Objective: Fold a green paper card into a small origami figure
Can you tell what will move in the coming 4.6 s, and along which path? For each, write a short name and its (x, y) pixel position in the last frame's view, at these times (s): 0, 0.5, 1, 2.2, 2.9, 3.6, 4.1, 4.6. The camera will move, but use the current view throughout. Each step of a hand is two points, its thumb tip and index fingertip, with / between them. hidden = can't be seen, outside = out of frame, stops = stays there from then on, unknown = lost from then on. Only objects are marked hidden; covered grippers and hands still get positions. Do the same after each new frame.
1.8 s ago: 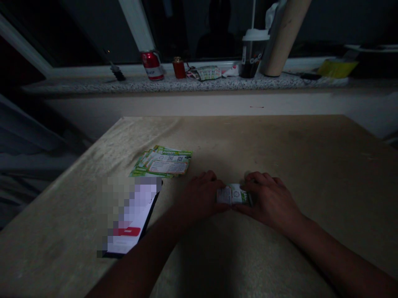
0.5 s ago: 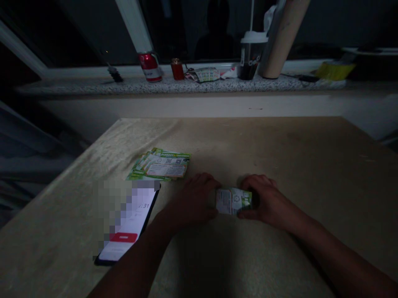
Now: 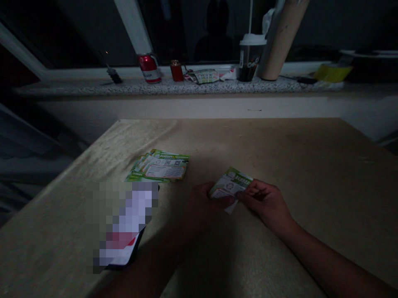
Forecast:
green and white paper card: (230, 188) (232, 194) (233, 199) (239, 189) (239, 194) (237, 192) (239, 196) (237, 194)
left hand: (233, 198)/(229, 190) (227, 196)/(222, 181) (232, 197)/(229, 203) (219, 190)/(226, 190) (218, 193)/(227, 190) (227, 194)/(227, 197) (229, 195)/(230, 190) (225, 193)/(224, 188)
right hand: (237, 194)/(242, 197) (244, 194)/(240, 193) (240, 202)/(238, 200) (250, 183)/(248, 181) (260, 187)/(256, 174) (244, 195)/(244, 196) (244, 195)/(239, 193) (248, 201)/(241, 190)

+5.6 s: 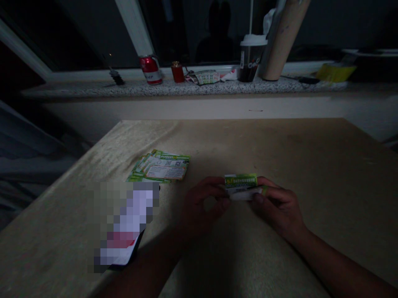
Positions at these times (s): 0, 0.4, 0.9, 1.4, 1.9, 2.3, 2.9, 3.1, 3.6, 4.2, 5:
green and white paper card: (243, 187) (242, 203) (241, 207) (241, 210) (240, 210) (240, 209) (239, 210) (238, 210) (237, 212) (238, 219) (240, 218)
left hand: (229, 201)/(228, 201) (231, 208)/(228, 185) (232, 208)/(232, 204) (234, 207)/(233, 206) (234, 206)/(234, 205) (233, 206)/(233, 206) (233, 205)/(232, 208) (232, 205)/(232, 207) (233, 207)/(235, 208) (241, 214)/(243, 216) (241, 216)/(241, 217)
right hand: (254, 197)/(250, 206) (249, 195)/(243, 203) (250, 195)/(242, 194) (250, 209)/(247, 202) (250, 209)/(246, 203) (251, 206)/(245, 206) (249, 206)/(246, 206) (249, 206)/(245, 207) (248, 206)/(246, 206) (246, 213)/(242, 212) (246, 216)/(243, 215)

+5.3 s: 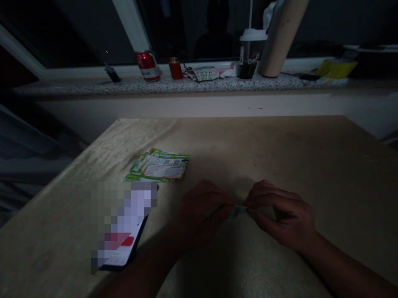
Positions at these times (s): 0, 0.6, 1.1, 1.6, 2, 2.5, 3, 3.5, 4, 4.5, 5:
green and white paper card: (238, 213) (237, 212) (238, 210) (235, 207) (236, 206) (235, 206) (234, 202) (234, 199) (231, 198) (230, 196) (227, 192)
left hand: (233, 209)/(235, 209) (229, 206)/(232, 206) (229, 202)/(233, 204) (227, 199)/(229, 201) (224, 195)/(225, 198) (223, 194)/(223, 197) (221, 189)/(221, 193) (220, 189)/(220, 193) (218, 184)/(217, 188) (218, 184)/(218, 188) (215, 180)/(215, 185)
right hand: (249, 210)/(246, 211) (249, 209)/(244, 200) (252, 204)/(247, 206) (248, 204)/(244, 211) (248, 201)/(246, 211) (246, 202)/(246, 217) (246, 200)/(245, 212) (245, 203)/(248, 217) (243, 202)/(247, 214) (243, 200)/(251, 216) (242, 198)/(245, 213)

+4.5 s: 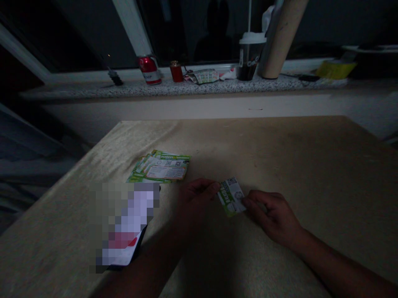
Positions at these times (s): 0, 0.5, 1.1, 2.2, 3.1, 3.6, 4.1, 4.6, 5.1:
green and white paper card: (231, 197) (228, 193) (233, 198) (239, 209) (239, 212) (238, 212) (235, 201) (232, 214) (231, 217)
left hand: (219, 185)/(219, 189) (216, 181)/(215, 186) (219, 185)/(218, 188) (240, 212)/(241, 210) (238, 215)/(234, 213) (234, 209)/(232, 209) (226, 195)/(225, 194) (233, 203)/(231, 208) (233, 201)/(229, 205)
right hand: (243, 201)/(252, 216) (243, 199)/(246, 213) (244, 199)/(244, 206) (248, 210)/(241, 209) (246, 209)/(245, 211) (250, 206)/(247, 209) (244, 201)/(244, 204) (239, 212)/(237, 210) (238, 217)/(235, 214)

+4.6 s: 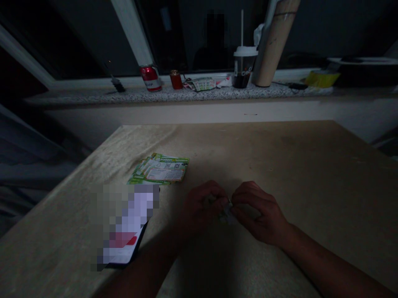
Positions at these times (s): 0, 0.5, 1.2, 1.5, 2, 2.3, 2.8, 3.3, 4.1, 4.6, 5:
green and white paper card: (227, 212) (226, 214) (226, 205) (227, 201) (233, 210) (234, 211) (238, 202) (238, 197) (238, 195) (240, 197) (239, 205)
right hand: (234, 210)/(232, 208) (233, 215)/(229, 211) (236, 223)/(234, 225) (240, 202)/(240, 205) (239, 201)/(244, 206) (238, 198)/(241, 204) (242, 189)/(241, 193) (252, 191)/(241, 182) (246, 193)/(245, 177) (247, 188)/(247, 174) (242, 192)/(242, 180)

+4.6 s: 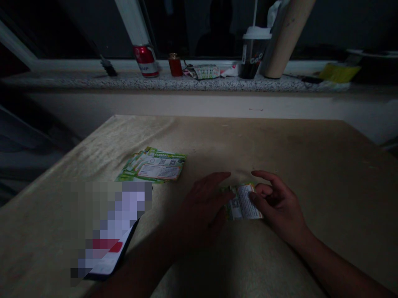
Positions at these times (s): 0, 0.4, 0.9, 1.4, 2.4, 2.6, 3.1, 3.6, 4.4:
green and white paper card: (243, 203) (240, 211) (239, 214) (239, 209) (235, 203) stops
left hand: (221, 210)/(236, 197) (229, 232)/(239, 220) (234, 240)/(242, 225) (232, 240)/(242, 216) (232, 226)/(236, 207) (233, 228)/(239, 210) (238, 226)/(240, 210) (233, 208)/(237, 207) (231, 204)/(230, 208)
right hand: (251, 193)/(252, 176) (245, 196)/(245, 182) (244, 201)/(241, 187) (252, 201)/(248, 189) (253, 218)/(247, 211) (252, 217)/(245, 212) (249, 215)/(242, 210) (242, 212)/(240, 201) (241, 210)/(237, 202)

